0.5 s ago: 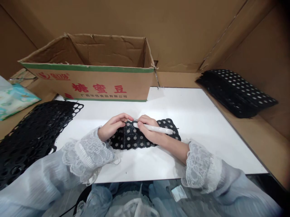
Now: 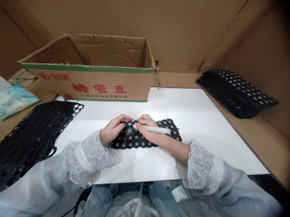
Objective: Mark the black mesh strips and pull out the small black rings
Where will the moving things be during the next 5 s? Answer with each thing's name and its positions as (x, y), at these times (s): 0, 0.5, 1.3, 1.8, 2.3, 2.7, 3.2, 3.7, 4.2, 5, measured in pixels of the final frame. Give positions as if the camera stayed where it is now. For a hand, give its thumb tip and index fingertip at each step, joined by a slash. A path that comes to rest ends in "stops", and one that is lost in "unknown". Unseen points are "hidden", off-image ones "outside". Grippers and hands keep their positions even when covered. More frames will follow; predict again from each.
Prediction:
white marker pen: (152, 129) (152, 127) (152, 123) (147, 127) (153, 123) (152, 126) (151, 125) (150, 130) (149, 127) (149, 126)
left hand: (127, 124)/(133, 120) (125, 125)/(128, 127) (130, 124)/(126, 129) (130, 126)/(128, 131) (131, 126)/(129, 127) (130, 128)/(127, 130) (132, 128)/(126, 129) (131, 136)/(126, 133) (130, 134)/(125, 134) (131, 140)/(129, 127)
right hand: (138, 123)/(141, 131) (137, 124)/(144, 127) (138, 121)/(144, 126) (134, 124)/(140, 128) (138, 123)/(143, 131) (136, 125)/(142, 132) (137, 124)/(142, 131) (135, 134)/(140, 137) (135, 130)/(140, 135) (138, 125)/(140, 125)

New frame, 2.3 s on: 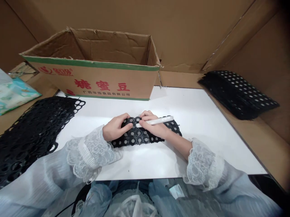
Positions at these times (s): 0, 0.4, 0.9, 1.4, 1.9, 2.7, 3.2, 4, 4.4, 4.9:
black perforated mesh strip: (143, 131) (143, 131) (143, 130) (143, 131) (143, 131) (143, 127) stops
white marker pen: (155, 122) (154, 125) (153, 123) (152, 128) (151, 125) (152, 125) (147, 119) (145, 118) (148, 119) (153, 119)
left hand: (133, 124)/(131, 124) (132, 126)/(129, 127) (134, 126)/(128, 127) (133, 134)/(127, 130) (132, 132)/(127, 132) (133, 138)/(131, 125) (130, 133)/(127, 133) (131, 132)/(127, 134) (130, 131)/(131, 129) (136, 134)/(133, 132)
right hand: (140, 121)/(145, 129) (138, 123)/(144, 130) (139, 122)/(144, 129) (137, 132)/(142, 135) (137, 128)/(142, 133) (140, 123)/(142, 123) (140, 124)/(144, 121) (139, 126)/(141, 123) (142, 123)/(146, 121) (146, 124)/(149, 123)

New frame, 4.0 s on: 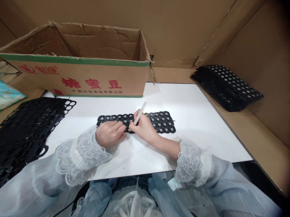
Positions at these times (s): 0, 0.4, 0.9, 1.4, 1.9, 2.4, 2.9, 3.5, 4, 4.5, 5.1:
white marker pen: (139, 115) (141, 116) (146, 116) (147, 115) (145, 117) (149, 110) (150, 116) (150, 118) (145, 121) (150, 117) (148, 117)
left hand: (125, 130)/(121, 132) (124, 129)/(125, 127) (130, 132)/(128, 130) (133, 130)/(128, 133) (129, 128)/(131, 127) (132, 123)/(130, 120) (126, 119)/(130, 116) (127, 118)/(128, 120) (127, 117)/(125, 121) (128, 120)/(127, 122) (129, 119)/(125, 121)
right hand: (133, 123)/(135, 120) (135, 120)/(139, 118) (140, 121)/(143, 120) (140, 120)/(143, 119) (138, 123)/(141, 121) (140, 113)/(143, 113) (139, 114)/(143, 115) (139, 115)/(139, 121) (135, 115)/(137, 120) (137, 118)/(142, 125) (136, 116)/(139, 123)

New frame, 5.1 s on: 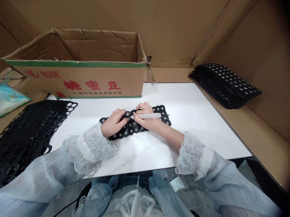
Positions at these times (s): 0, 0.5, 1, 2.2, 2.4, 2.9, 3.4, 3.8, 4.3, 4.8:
white marker pen: (146, 116) (147, 121) (145, 124) (146, 119) (144, 119) (143, 122) (148, 113) (148, 114) (143, 119) (147, 115)
left hand: (128, 118)/(125, 121) (131, 129)/(125, 126) (130, 126)/(127, 126) (128, 126)/(124, 126) (129, 126)/(126, 126) (124, 126)/(123, 127) (123, 117)/(116, 113) (129, 115)/(127, 117) (128, 117)/(124, 121) (128, 120)/(126, 120)
right hand: (135, 115)/(138, 122) (135, 124)/(142, 129) (132, 123)/(139, 129) (133, 119)/(139, 127) (132, 119)/(137, 126) (132, 120)/(138, 127) (138, 112)/(140, 120) (137, 112)/(140, 121) (133, 113)/(136, 121) (135, 116)/(141, 125)

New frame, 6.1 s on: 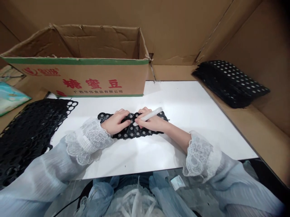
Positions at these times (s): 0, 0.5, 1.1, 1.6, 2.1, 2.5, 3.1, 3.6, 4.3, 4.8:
black perforated mesh strip: (133, 125) (132, 125) (132, 125) (132, 124) (133, 121) (131, 120) stops
white marker pen: (148, 116) (150, 117) (152, 116) (151, 116) (147, 118) (147, 113) (147, 111) (146, 111) (144, 110) (145, 112)
left hand: (132, 122)/(129, 121) (132, 130)/(135, 123) (132, 128)/(133, 124) (134, 125)/(132, 124) (134, 123)/(133, 121) (133, 134)/(129, 111) (134, 127)/(127, 126) (134, 127)/(128, 128) (132, 123)/(132, 124) (132, 128)/(129, 129)
right hand: (136, 120)/(143, 128) (137, 122)/(141, 128) (138, 120)/(144, 128) (136, 119)/(142, 128) (137, 115)/(140, 122) (137, 115)/(139, 114) (140, 114)/(143, 113) (141, 115)/(143, 114) (139, 117)/(139, 116) (139, 114)/(142, 114)

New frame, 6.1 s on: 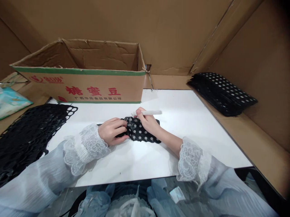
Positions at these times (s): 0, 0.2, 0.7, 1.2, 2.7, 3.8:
white marker pen: (149, 113) (150, 113) (151, 113) (149, 113) (147, 122) (144, 125)
left hand: (127, 136)/(127, 132) (128, 140)/(127, 135) (129, 140)/(133, 125) (127, 135)/(125, 131) (128, 122)/(125, 125) (128, 125)/(124, 127)
right hand: (139, 111)/(138, 118) (140, 111)/(140, 118) (141, 112)/(137, 120) (139, 113)/(141, 121) (135, 117)/(138, 121) (133, 120)/(136, 125)

